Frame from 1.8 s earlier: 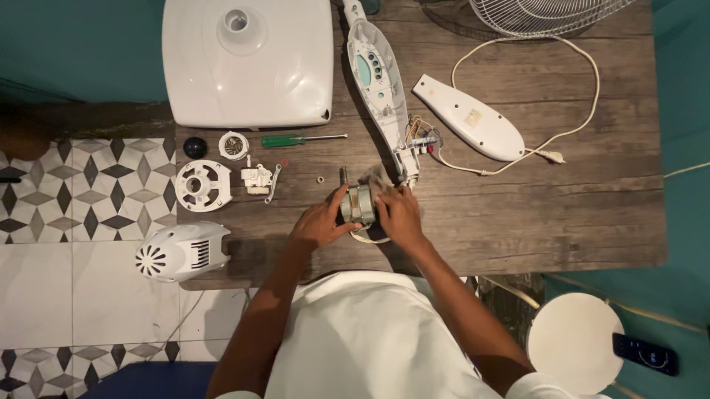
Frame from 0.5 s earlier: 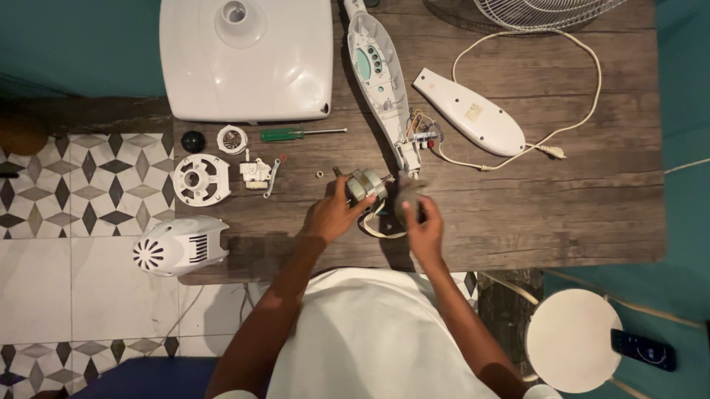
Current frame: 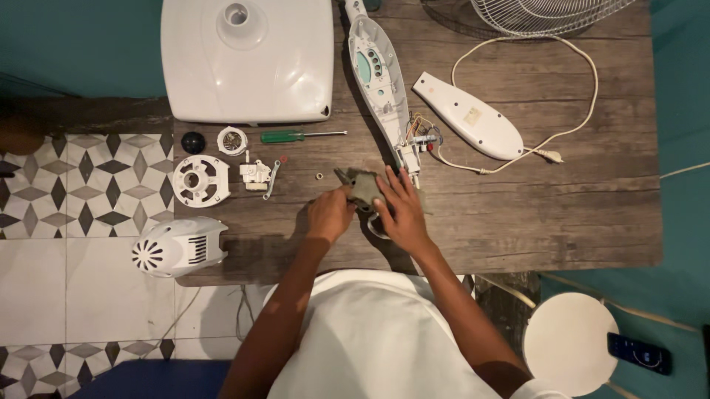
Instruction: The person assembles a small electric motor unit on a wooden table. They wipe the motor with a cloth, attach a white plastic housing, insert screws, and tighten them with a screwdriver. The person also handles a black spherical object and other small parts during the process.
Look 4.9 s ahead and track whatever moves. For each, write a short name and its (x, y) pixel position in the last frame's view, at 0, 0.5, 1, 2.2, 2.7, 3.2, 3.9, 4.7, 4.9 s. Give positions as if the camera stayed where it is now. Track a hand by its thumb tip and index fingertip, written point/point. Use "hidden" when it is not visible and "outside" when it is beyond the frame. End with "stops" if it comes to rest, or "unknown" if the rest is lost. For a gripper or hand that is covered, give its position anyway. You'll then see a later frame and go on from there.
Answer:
grey metal fan motor: (362, 190) (366, 178) (355, 179) (348, 171) (350, 173) (339, 169) (369, 172) (361, 173) (366, 177)
olive-grey cloth: (367, 187) (387, 167) (371, 173) (369, 171) (369, 144) (363, 172) (382, 229) (356, 161) (359, 147)
left hand: (356, 206)/(353, 192) (349, 180)/(351, 174) (360, 184)/(352, 176) (357, 178)/(336, 152) (354, 193)/(346, 152) (347, 193)/(331, 151) (355, 189)/(362, 152) (350, 186)/(345, 165) (363, 200)/(349, 171)
right hand: (384, 200)/(382, 180) (399, 191)/(396, 173) (377, 189)/(369, 170) (370, 183)/(362, 168) (368, 172)/(361, 150) (372, 188)/(364, 169) (390, 210)/(379, 191) (349, 194)/(350, 170) (349, 169)/(357, 149)

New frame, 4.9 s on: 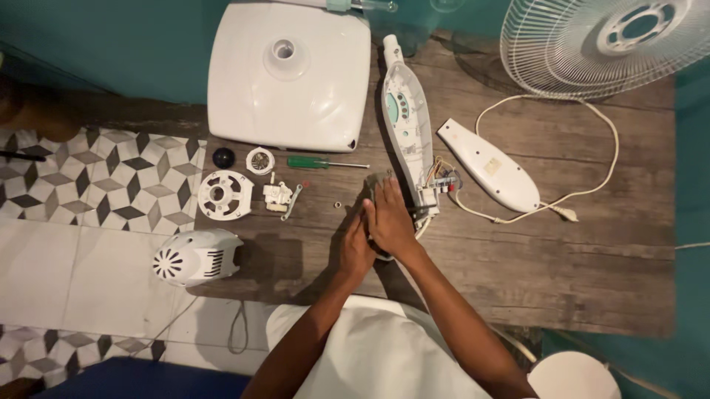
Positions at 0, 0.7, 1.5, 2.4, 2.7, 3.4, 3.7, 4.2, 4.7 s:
grey metal fan motor: (384, 213) (399, 228) (381, 239) (365, 244) (361, 247) (359, 253) (360, 252) (375, 239) (379, 239)
olive-grey cloth: (382, 184) (462, 193) (407, 242) (458, 232) (463, 246) (450, 250) (448, 248) (451, 247) (458, 255)
left hand: (378, 235)/(368, 205) (406, 247)/(398, 222) (377, 261)/(384, 220) (360, 265)/(356, 226) (358, 266)/(350, 229) (362, 271)/(349, 233) (360, 270)/(348, 233) (373, 257)/(365, 222) (338, 224)/(325, 208)
right hand: (369, 205)/(379, 186) (470, 215)/(466, 191) (408, 256)/(407, 238) (446, 245)/(467, 219) (477, 234)/(479, 240) (466, 239)/(470, 232) (460, 235)/(470, 221) (455, 251)/(463, 250) (462, 244)/(468, 233)

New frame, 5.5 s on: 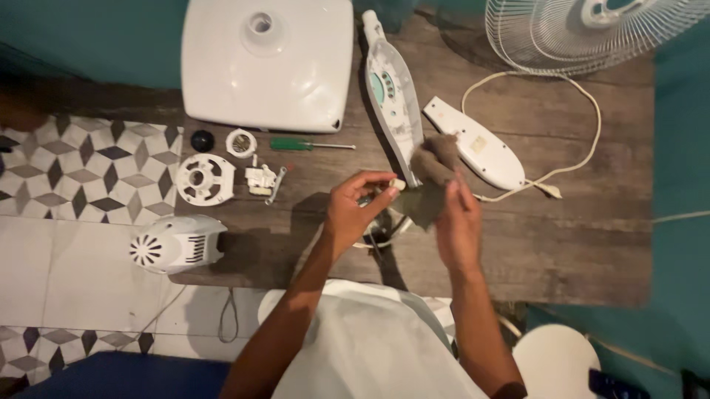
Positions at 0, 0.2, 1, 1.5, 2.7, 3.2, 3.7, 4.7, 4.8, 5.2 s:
grey metal fan motor: (377, 222) hidden hidden hidden (367, 219) (363, 219) (370, 218) stops
olive-grey cloth: (430, 183) (393, 208) (412, 185) (411, 223) (455, 215) (455, 215) (455, 215) (449, 200) (412, 181) (419, 198)
small off-white bushing: (397, 185) (407, 180) (413, 193) (413, 203) (388, 235) hidden hidden hidden hidden hidden
small red washer: (290, 165) (290, 165) (290, 165) (290, 165) (290, 165) (290, 165) (324, 172) (406, 188) hidden hidden
left hand: (392, 195)/(391, 180) (406, 192)/(397, 175) (417, 205)/(414, 183) (415, 214)/(413, 194) (346, 216)/(340, 195) (289, 197)/(282, 188) (297, 167)/(292, 174) (400, 190)/(402, 185) (406, 202)/(411, 190) (412, 212)/(414, 201)
right hand: (455, 186)/(447, 165) (419, 182)/(415, 160) (429, 190)/(431, 188) (426, 192)/(433, 185) (388, 239)/(387, 228) (374, 242)/(385, 214) (382, 244)/(396, 214) (448, 218)/(457, 201) (428, 221)/(430, 198) (426, 220)/(424, 209)

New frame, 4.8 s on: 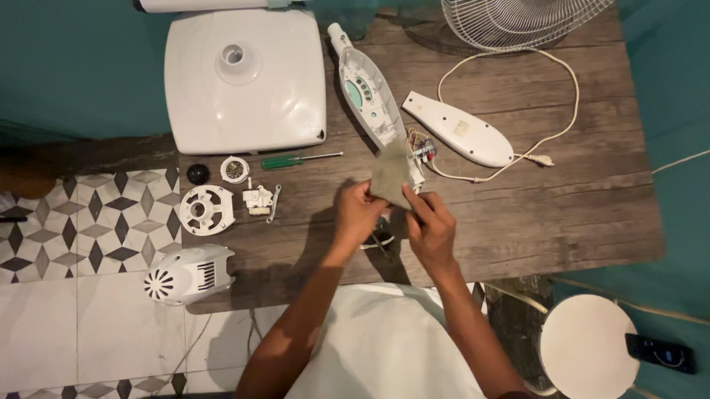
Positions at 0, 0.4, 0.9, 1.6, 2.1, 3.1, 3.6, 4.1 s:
olive-grey cloth: (390, 175) (399, 189) (394, 207) (372, 237) (349, 248) (438, 211) (446, 203) (446, 203)
small red washer: hidden hidden hidden hidden hidden (346, 265) (395, 231) (390, 227)
left hand: (390, 198)/(392, 185) (395, 205)/(396, 195) (382, 221)/(382, 206) (356, 269)/(351, 260) (322, 273)/(319, 263) (350, 259)/(351, 253) (392, 229)/(391, 224) (385, 221)/(381, 219)
right hand: (413, 211)/(409, 188) (410, 210)/(406, 200) (398, 219)/(391, 214) (372, 253)/(365, 250) (333, 278)/(333, 270) (433, 229)/(447, 216) (402, 222)/(399, 228) (392, 222)/(393, 228)

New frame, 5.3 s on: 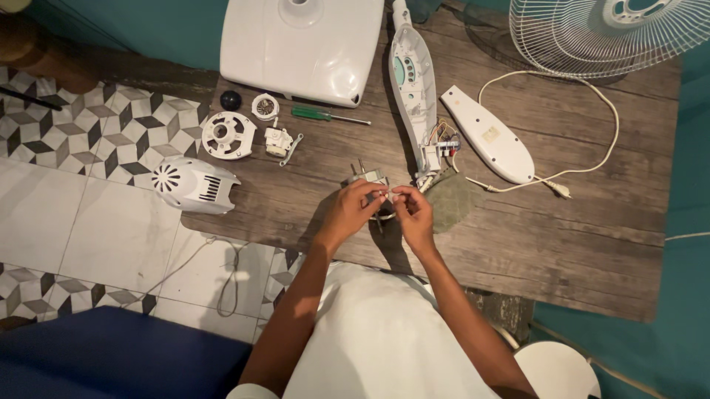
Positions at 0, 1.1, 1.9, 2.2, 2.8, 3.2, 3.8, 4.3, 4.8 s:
grey metal fan motor: (374, 188) (374, 190) (349, 181) (349, 181) (349, 181) (354, 176) (356, 174) (352, 176) (336, 150)
left hand: (383, 199)/(386, 187) (377, 206)/(378, 189) (316, 187)/(315, 199) (301, 171)/(320, 158) (289, 157)/(302, 154) (297, 169)/(303, 167) (352, 203)/(348, 164) (337, 177)/(345, 177) (345, 170)/(323, 140)
right hand: (395, 199)/(394, 193) (388, 202)/(389, 195) (384, 195)/(384, 202) (280, 188)/(286, 147) (371, 155)/(380, 163) (370, 194)/(384, 196) (365, 182)/(374, 185) (351, 169)/(360, 170) (358, 134)/(370, 142)

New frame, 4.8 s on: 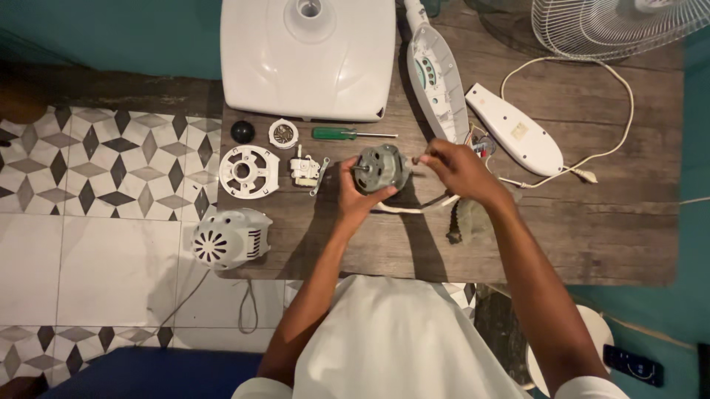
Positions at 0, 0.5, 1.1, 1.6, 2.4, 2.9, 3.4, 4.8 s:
olive-grey cloth: (472, 216) (472, 216) (472, 216) (499, 206) (402, 234) (385, 217) (339, 227) hidden
white plastic gearbox: (305, 171) (305, 171) (305, 171) (305, 171) (305, 171) (305, 171) (305, 171) (341, 216)
left hand: (393, 190)/(362, 158) (398, 195)/(362, 162) (387, 199)/(349, 162) (372, 202)/(333, 174) (415, 216)/(412, 199) (374, 216)/(367, 219) (316, 203)/(302, 193) (345, 245)/(313, 202)
right hand: (419, 160)/(430, 165) (405, 149)/(413, 150) (384, 153)/(394, 154) (477, 177)/(482, 171) (418, 201)/(426, 212) (385, 193)/(391, 208) (341, 227)/(351, 225) (361, 219)/(351, 211)

